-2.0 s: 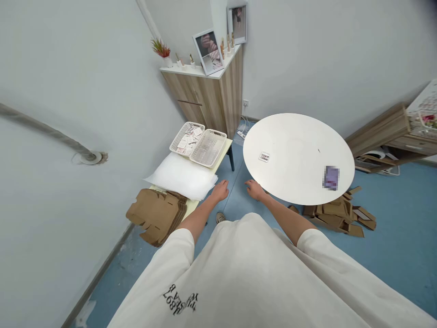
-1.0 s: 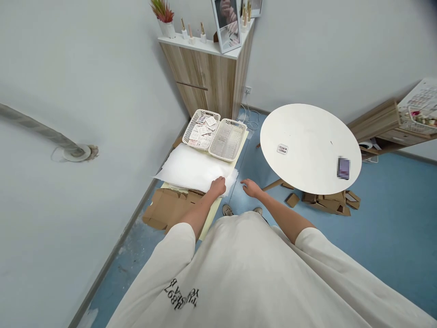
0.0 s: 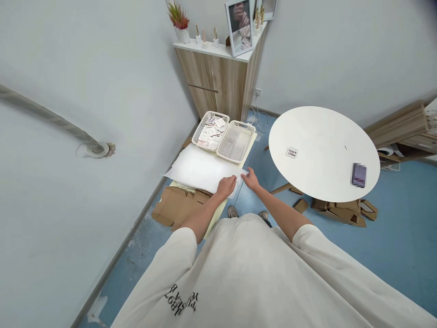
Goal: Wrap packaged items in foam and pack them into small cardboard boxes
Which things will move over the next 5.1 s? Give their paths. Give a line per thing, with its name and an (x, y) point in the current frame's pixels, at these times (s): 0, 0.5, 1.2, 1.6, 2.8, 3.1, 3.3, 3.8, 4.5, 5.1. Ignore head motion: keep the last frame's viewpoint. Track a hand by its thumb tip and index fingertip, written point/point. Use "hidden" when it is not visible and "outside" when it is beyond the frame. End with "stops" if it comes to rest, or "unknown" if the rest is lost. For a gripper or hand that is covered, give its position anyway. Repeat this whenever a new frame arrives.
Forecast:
white foam sheet: (207, 171) (230, 178) (283, 173) (296, 171) (296, 170) (293, 169) (292, 169) (296, 170) stops
small clear packaged nail case: (292, 152) (292, 152) (292, 152) (292, 152) (292, 152) (292, 152) (292, 152) (293, 152) (306, 154) (319, 159)
left hand: (235, 181)/(236, 180) (250, 184)/(253, 181) (291, 173)/(293, 169) (305, 173)/(305, 168) (306, 169)/(305, 167) (305, 169)/(305, 167) (304, 167)/(304, 166) (293, 154)/(297, 151) (306, 157)/(312, 153) (318, 162)/(323, 160)
right hand: (242, 175)/(247, 168) (268, 175)/(269, 168) (317, 164)/(312, 161) (331, 166)/(329, 162) (323, 173)/(322, 170) (319, 170)/(317, 166) (318, 169)/(316, 165) (319, 172)/(317, 170) (323, 176)/(320, 173) (326, 177)/(320, 175)

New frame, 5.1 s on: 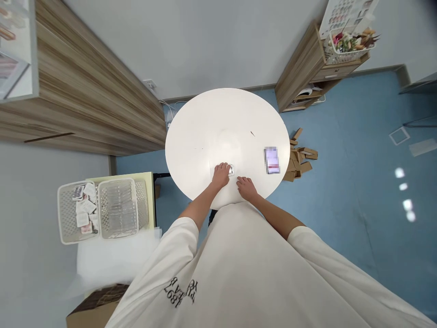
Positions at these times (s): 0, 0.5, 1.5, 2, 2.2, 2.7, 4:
left hand: (226, 176)/(231, 169) (225, 177)/(231, 169) (219, 189)/(220, 186) (218, 174)/(219, 175) (221, 177)/(225, 173) (223, 179)/(230, 172) (223, 183)/(226, 182)
right hand: (240, 188)/(236, 185) (240, 190)/(236, 187) (239, 184)/(238, 183) (239, 175)/(239, 176) (238, 170)/(239, 173) (238, 169)/(238, 171) (233, 182)/(231, 180)

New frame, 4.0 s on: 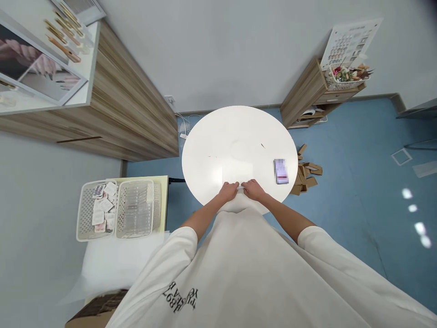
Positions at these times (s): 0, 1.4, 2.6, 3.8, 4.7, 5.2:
left hand: (236, 189)/(238, 188) (237, 193)/(238, 181) (235, 197)/(242, 189) (227, 187)/(223, 185) (240, 189)/(239, 185) (240, 190)/(241, 185)
right hand: (245, 189)/(243, 188) (255, 187)/(257, 182) (246, 189)/(246, 184) (242, 190)/(239, 184) (244, 189)/(240, 184) (246, 193)/(241, 187)

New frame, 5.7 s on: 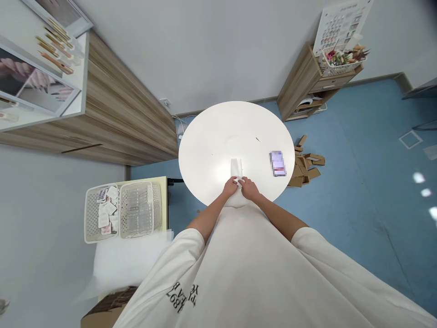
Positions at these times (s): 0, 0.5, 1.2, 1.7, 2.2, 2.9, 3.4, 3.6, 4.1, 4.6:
white foam sheet: (236, 171) (236, 171) (235, 176) (232, 174) (232, 173) (204, 171) (199, 170) stops
left hand: (235, 186)/(237, 178) (232, 188)/(239, 179) (235, 189)/(234, 181) (228, 187)/(228, 178) (231, 191)/(236, 179) (201, 187)/(203, 174) (194, 185)/(198, 174) (196, 186)/(199, 174) (215, 210)/(214, 197) (216, 242)/(211, 229)
right hand: (244, 188)/(238, 181) (245, 189)/(239, 181) (241, 187)/(237, 185) (236, 173)/(234, 170) (239, 173)/(236, 171) (212, 179)/(206, 171) (209, 180)/(205, 171) (216, 182)/(213, 176) (234, 201)/(229, 194) (230, 229)/(225, 221)

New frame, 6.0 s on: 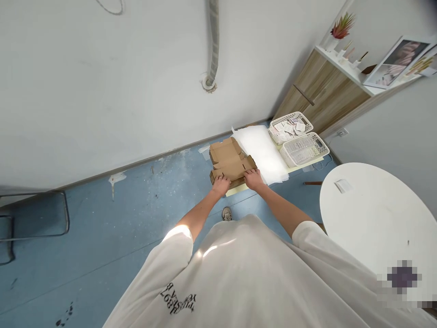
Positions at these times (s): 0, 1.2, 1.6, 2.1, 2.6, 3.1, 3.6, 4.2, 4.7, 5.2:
brown cardboard box blank: (230, 161) (240, 148) (295, 159) (358, 210) (368, 233) (369, 221) (359, 220) (361, 218) stops
left hand: (229, 183)/(229, 183) (233, 174)/(239, 161) (291, 182)/(295, 170) (359, 225)/(359, 212) (368, 240)/(364, 232) (360, 217)/(363, 217) (350, 213)/(355, 215) (356, 222)/(355, 221) (356, 221)/(357, 220) (356, 220)/(365, 221)
right hand: (244, 178)/(242, 175) (256, 167)/(251, 156) (313, 186)/(313, 173) (375, 242)/(381, 228) (384, 262)/(384, 251) (376, 244)/(374, 237) (359, 236)/(361, 232) (366, 233)/(362, 230) (387, 232)/(383, 229) (393, 232)/(385, 228)

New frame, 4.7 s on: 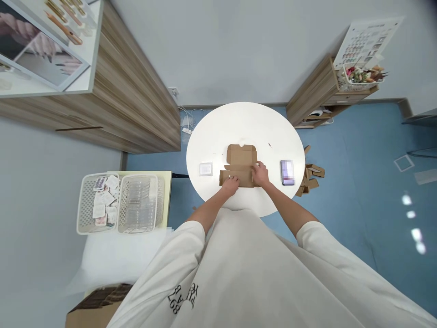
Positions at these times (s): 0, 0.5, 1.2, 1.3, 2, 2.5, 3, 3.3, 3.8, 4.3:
left hand: (237, 188)/(238, 183) (236, 188)/(241, 177) (237, 188)/(239, 182) (236, 188)/(239, 183) (223, 187)/(222, 174) (228, 185)/(229, 177) (235, 188)/(235, 180) (233, 188)/(234, 182) (233, 188)/(234, 184) (233, 188)/(236, 178)
right hand: (254, 170)/(252, 167) (256, 163)/(253, 162) (248, 177)/(248, 169) (244, 185)/(246, 171) stops

